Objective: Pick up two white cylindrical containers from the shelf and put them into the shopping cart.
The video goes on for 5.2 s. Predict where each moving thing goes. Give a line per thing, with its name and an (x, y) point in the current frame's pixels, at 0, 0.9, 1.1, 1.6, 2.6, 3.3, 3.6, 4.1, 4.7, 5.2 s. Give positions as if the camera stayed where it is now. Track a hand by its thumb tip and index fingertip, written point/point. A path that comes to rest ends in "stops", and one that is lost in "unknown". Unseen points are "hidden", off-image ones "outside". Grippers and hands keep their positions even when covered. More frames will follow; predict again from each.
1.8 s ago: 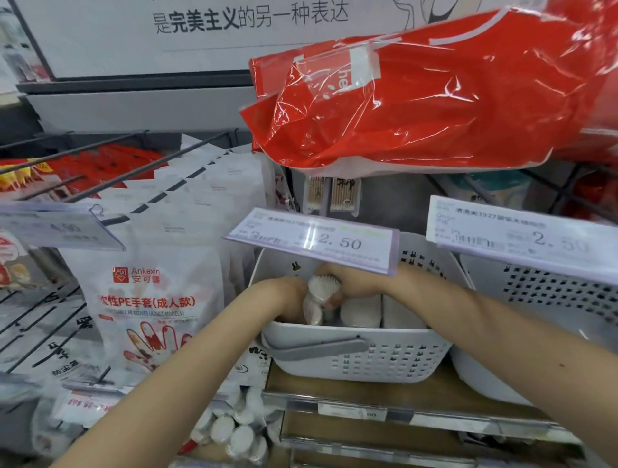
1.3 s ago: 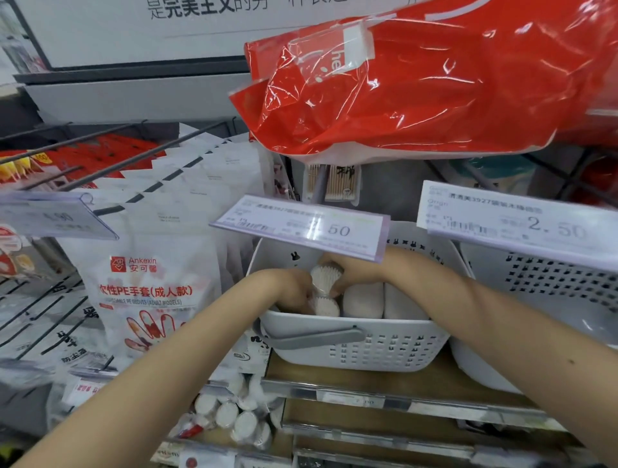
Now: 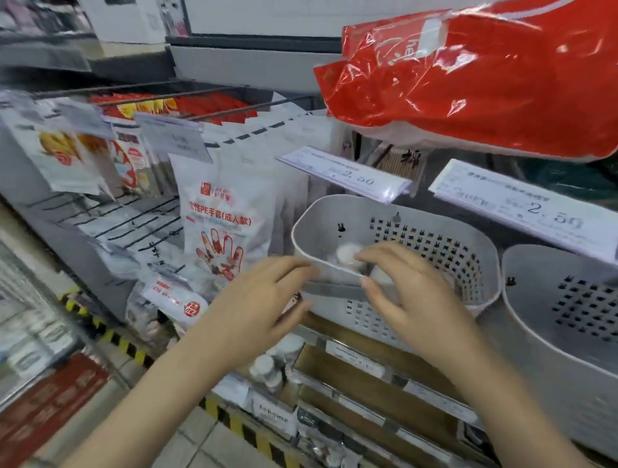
white cylindrical cotton swab container: hidden hidden hidden (54, 371) (54, 371) (60, 371) (13, 358) outside outside (49, 426)
white cylindrical cotton swab container: hidden hidden hidden (78, 357) (78, 357) (70, 356) (44, 343) outside (44, 332) outside
left hand: (311, 300)/(316, 274) outside outside outside (46, 375)/(53, 361) (58, 375)/(59, 363) (20, 356)/(12, 351) outside outside (44, 401)/(125, 362)
right hand: (360, 276)/(353, 259) outside outside (6, 348)/(3, 351) (66, 359)/(64, 345) (70, 359)/(65, 345) (24, 353)/(34, 327) outside/(1, 286) outside/(51, 312) outside

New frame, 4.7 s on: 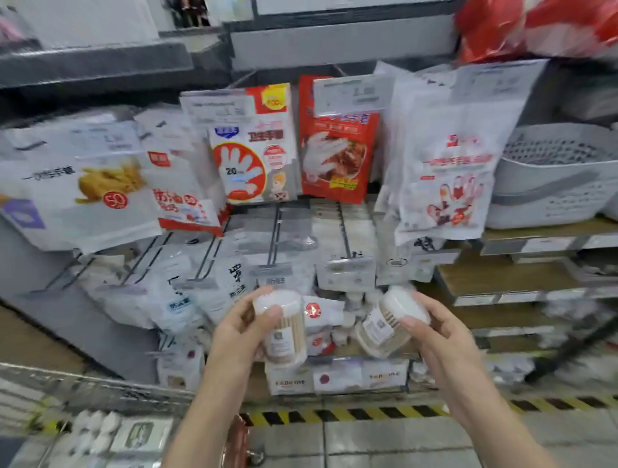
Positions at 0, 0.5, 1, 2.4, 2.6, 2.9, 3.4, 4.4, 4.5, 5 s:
white cylindrical cotton swab container: (282, 328) outside outside (528, 155) (523, 160) (508, 174) (512, 182) stops
white cylindrical cotton swab container: (391, 323) outside outside hidden (486, 158) (490, 159) (501, 163) (497, 165) (494, 170) (490, 175)
left hand: (281, 313)/(276, 291) outside/(596, 253) outside/(610, 154) (536, 164)/(517, 138) (526, 171)/(511, 152) (505, 181)/(490, 166) (498, 177)/(494, 162) (500, 170)/(491, 152) (495, 175)/(486, 159) (492, 176)/(482, 165)
right hand: (394, 318)/(399, 296) outside outside unknown

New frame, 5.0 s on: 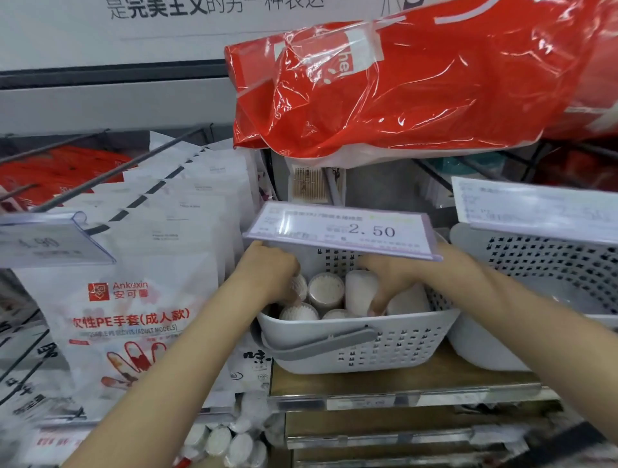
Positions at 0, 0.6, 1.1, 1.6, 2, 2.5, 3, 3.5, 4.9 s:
white cylindrical cotton swab container: (295, 289) (295, 291) (305, 306) hidden hidden hidden hidden hidden hidden
left hand: (297, 290)/(296, 269) (300, 265)/(301, 265) (289, 418)/(278, 378) unknown
right hand: (372, 317)/(355, 271) (373, 307)/(376, 264) (321, 330)/(302, 313) outside outside outside outside outside outside

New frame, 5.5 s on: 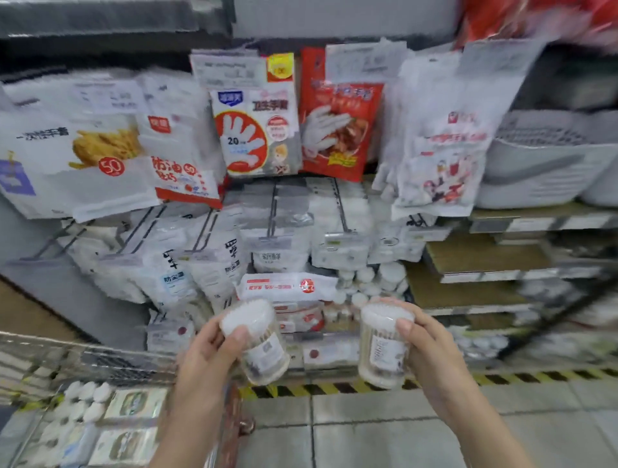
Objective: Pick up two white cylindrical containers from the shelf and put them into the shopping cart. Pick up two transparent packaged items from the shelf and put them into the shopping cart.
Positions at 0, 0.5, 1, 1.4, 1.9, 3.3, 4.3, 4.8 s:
white cylindrical cotton swab container: (256, 342) (604, 314) (616, 221) (595, 130) (564, 111) (525, 144) (563, 134) hidden
white cylindrical cotton swab container: (384, 344) outside outside outside (592, 120) (548, 146) (591, 134) hidden
left hand: (258, 344)/(249, 310) outside/(578, 293) outside/(589, 208) (587, 103)/(578, 118) (558, 99)/(548, 94) (519, 138)/(507, 128) (543, 331)/(511, 322) outside
right hand: (391, 333)/(375, 303) outside outside outside (611, 106)/(610, 95) (550, 139)/(536, 138) (555, 251)/(536, 254) (437, 400)/(421, 410)

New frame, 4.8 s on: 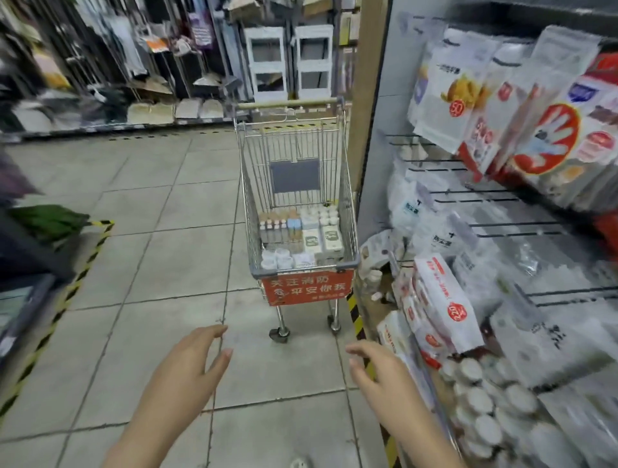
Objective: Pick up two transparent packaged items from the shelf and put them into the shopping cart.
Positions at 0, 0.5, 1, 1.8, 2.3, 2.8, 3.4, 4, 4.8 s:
clear flat cotton swab packet: (303, 260) (303, 260) (303, 260) (303, 260) (304, 259) (309, 232) (343, 223) outside hidden
clear flat cotton swab packet: hidden hidden hidden hidden hidden (296, 239) (300, 192) (426, 316) outside
left hand: (229, 346)/(227, 322) (270, 260)/(271, 247) (265, 236)/(265, 231) (288, 250)/(290, 252) (288, 257)/(289, 259) (294, 239)/(296, 240) (291, 189)/(294, 189) (408, 304)/(421, 306) outside
right hand: (349, 355)/(339, 342) (344, 296)/(338, 290) (313, 237)/(309, 237) (304, 254)/(317, 257) (305, 261)/(314, 262) (307, 236)/(313, 233) (333, 227)/(340, 230) outside unknown

